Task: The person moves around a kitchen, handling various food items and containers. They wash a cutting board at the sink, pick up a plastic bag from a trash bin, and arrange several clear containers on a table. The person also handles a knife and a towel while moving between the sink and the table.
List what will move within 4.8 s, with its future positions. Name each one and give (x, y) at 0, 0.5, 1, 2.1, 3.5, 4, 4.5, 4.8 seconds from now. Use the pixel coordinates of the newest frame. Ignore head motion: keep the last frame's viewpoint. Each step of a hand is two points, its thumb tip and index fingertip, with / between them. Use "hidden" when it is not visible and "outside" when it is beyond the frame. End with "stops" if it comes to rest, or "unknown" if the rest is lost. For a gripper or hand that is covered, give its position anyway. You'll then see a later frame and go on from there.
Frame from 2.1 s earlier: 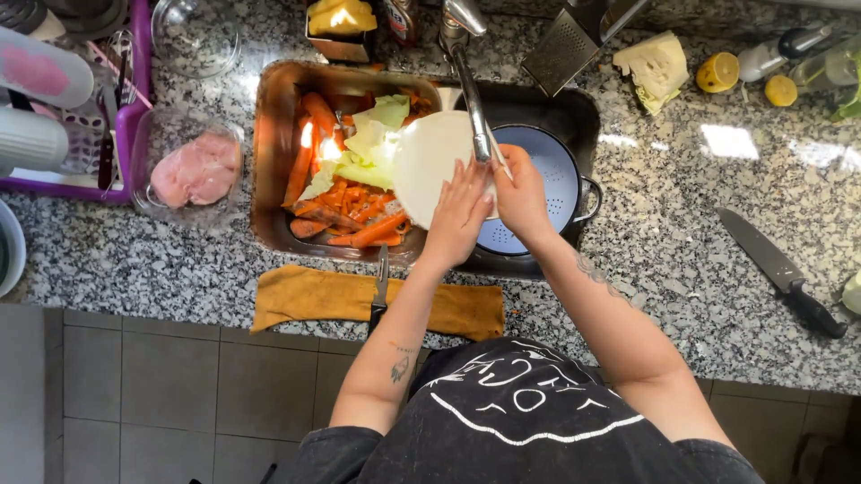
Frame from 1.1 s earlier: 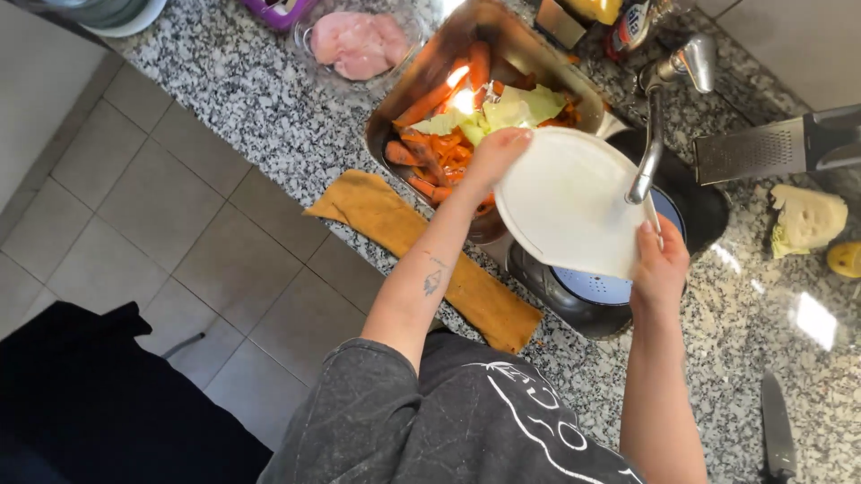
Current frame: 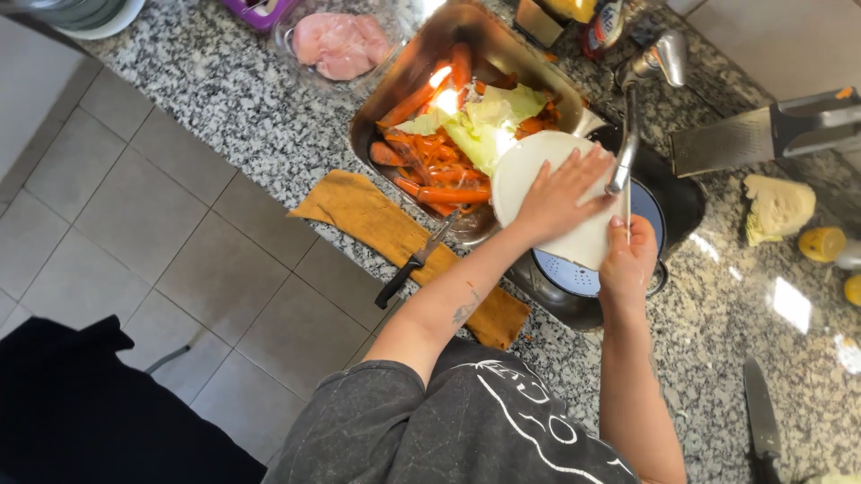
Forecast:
white cutting board: (558, 199) (585, 216) (619, 238) (749, 312) stops
large black-handled kitchen knife: (763, 423) (763, 423) (763, 423) (763, 423) outside (657, 408) (680, 393) (628, 376)
left hand: (613, 195)/(610, 156) (541, 175)/(537, 155) (616, 111)/(671, 74) (572, 297)/(581, 281) (629, 391)/(641, 383) (548, 357)/(563, 349) (512, 344)/(525, 331) (520, 352)/(534, 339)
right hand: (620, 219)/(615, 220) (670, 258)/(661, 256) (697, 293)/(691, 289) (693, 374)/(676, 343) outside (610, 436)/(640, 435) (639, 424)/(666, 415) (595, 404)/(620, 389)

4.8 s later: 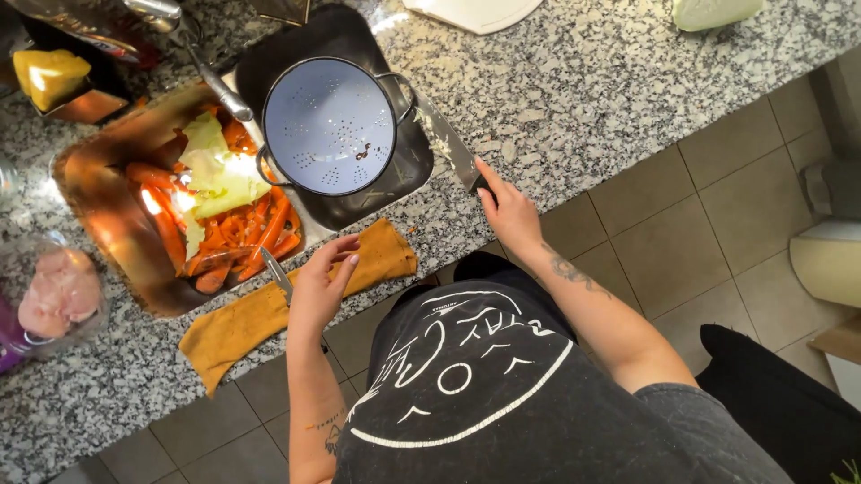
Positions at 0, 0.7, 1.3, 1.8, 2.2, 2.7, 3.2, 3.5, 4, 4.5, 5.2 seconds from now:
large black-handled kitchen knife: (456, 152) (428, 154) (539, 174) (511, 104) (565, 143) stops
left hand: (357, 257)/(357, 235) (375, 279)/(377, 259) (361, 286)/(363, 265) (496, 250)/(501, 236) (718, 230)/(722, 224) outside outside outside outside outside outside
right hand: (481, 191)/(476, 161) (445, 192)/(434, 177) (562, 195)/(547, 176) (584, 165)/(585, 137) (796, 305)/(808, 291) outside (792, 318)/(784, 323) outside outside outside outside

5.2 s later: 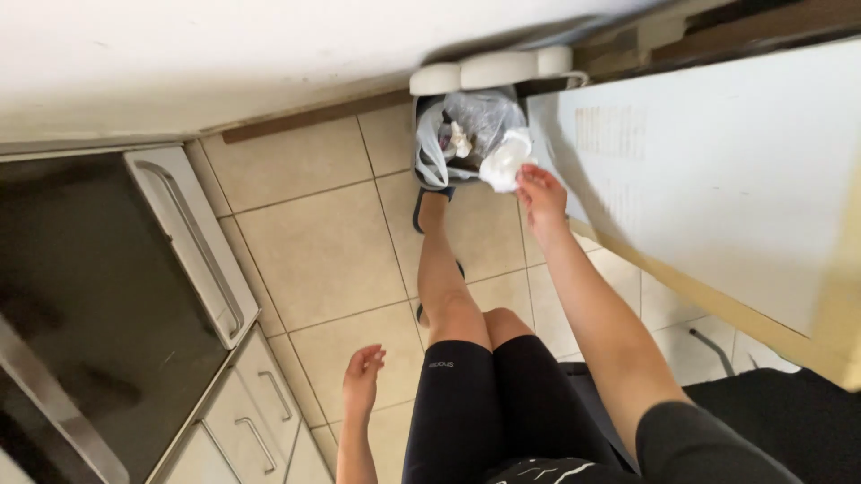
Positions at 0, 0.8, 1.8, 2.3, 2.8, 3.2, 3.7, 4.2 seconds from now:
crumpled white plastic bags: (506, 160) outside outside outside outside outside outside outside
left hand: (380, 351)/(381, 345) outside outside outside outside outside outside outside
right hand: (518, 174)/(524, 165) outside outside outside outside outside outside outside

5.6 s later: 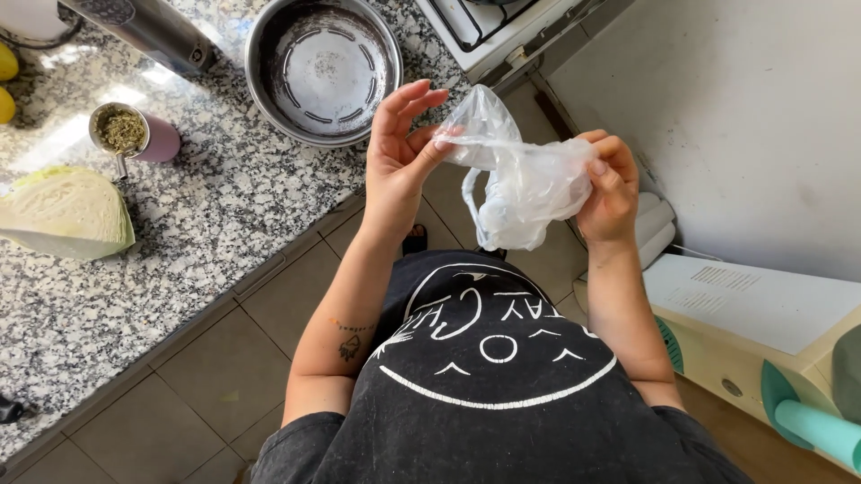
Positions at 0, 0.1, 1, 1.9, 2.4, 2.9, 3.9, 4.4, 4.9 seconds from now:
crumpled white plastic bags: (518, 177) (518, 178) (497, 194) (500, 168) (562, 200) (513, 166) (570, 139) (671, 180) (822, 219)
left hand: (448, 139)/(426, 90) (445, 137)/(430, 92) (415, 135)/(441, 150) (421, 145)/(402, 126) (433, 167)/(433, 130) (432, 174)/(397, 97) (453, 181)/(437, 134) (603, 188)/(615, 154) (786, 231)/(815, 214)
right hand: (593, 164)/(587, 171) (589, 170)/(585, 175) (591, 140)/(574, 148) (601, 148)/(593, 161) (751, 168)/(705, 177) (586, 168)/(617, 157) (669, 172)/(693, 149) (721, 233)/(783, 216) (817, 288)/(831, 260)

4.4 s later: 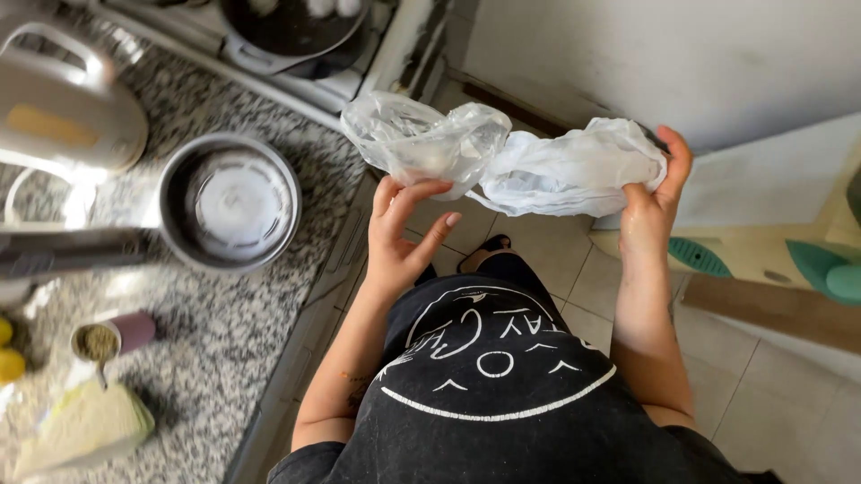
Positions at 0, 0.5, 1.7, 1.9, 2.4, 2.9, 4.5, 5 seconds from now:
crumpled white plastic bags: (531, 164) (702, 119) (688, 325) (688, 290) (618, 205) (624, 149) hidden hidden
left hand: (459, 214)/(447, 184) (665, 153)/(679, 127) (714, 310)/(698, 295) (706, 295)/(688, 279) (621, 191)/(624, 189) (619, 154)/(628, 142) unknown
right hand: (624, 174)/(665, 135) (743, 180)/(747, 144) (665, 317)/(654, 336) (663, 267)/(677, 284) (593, 293)/(593, 294) (574, 298)/(570, 299) (476, 284)/(470, 275) (486, 333)/(477, 328)

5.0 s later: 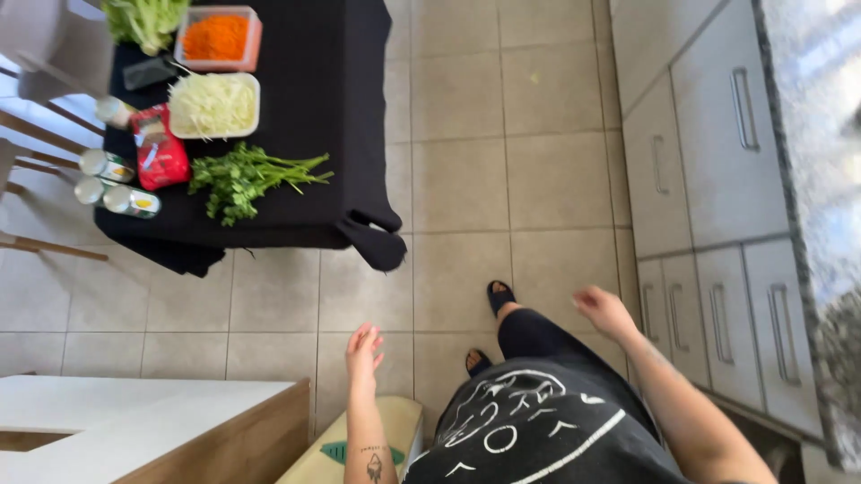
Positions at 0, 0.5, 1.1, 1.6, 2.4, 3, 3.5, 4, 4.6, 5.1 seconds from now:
left hand: (373, 329)/(370, 324) (413, 196)/(407, 191) (340, 54)/(314, 61) outside outside outside/(329, 12) outside outside outside outside

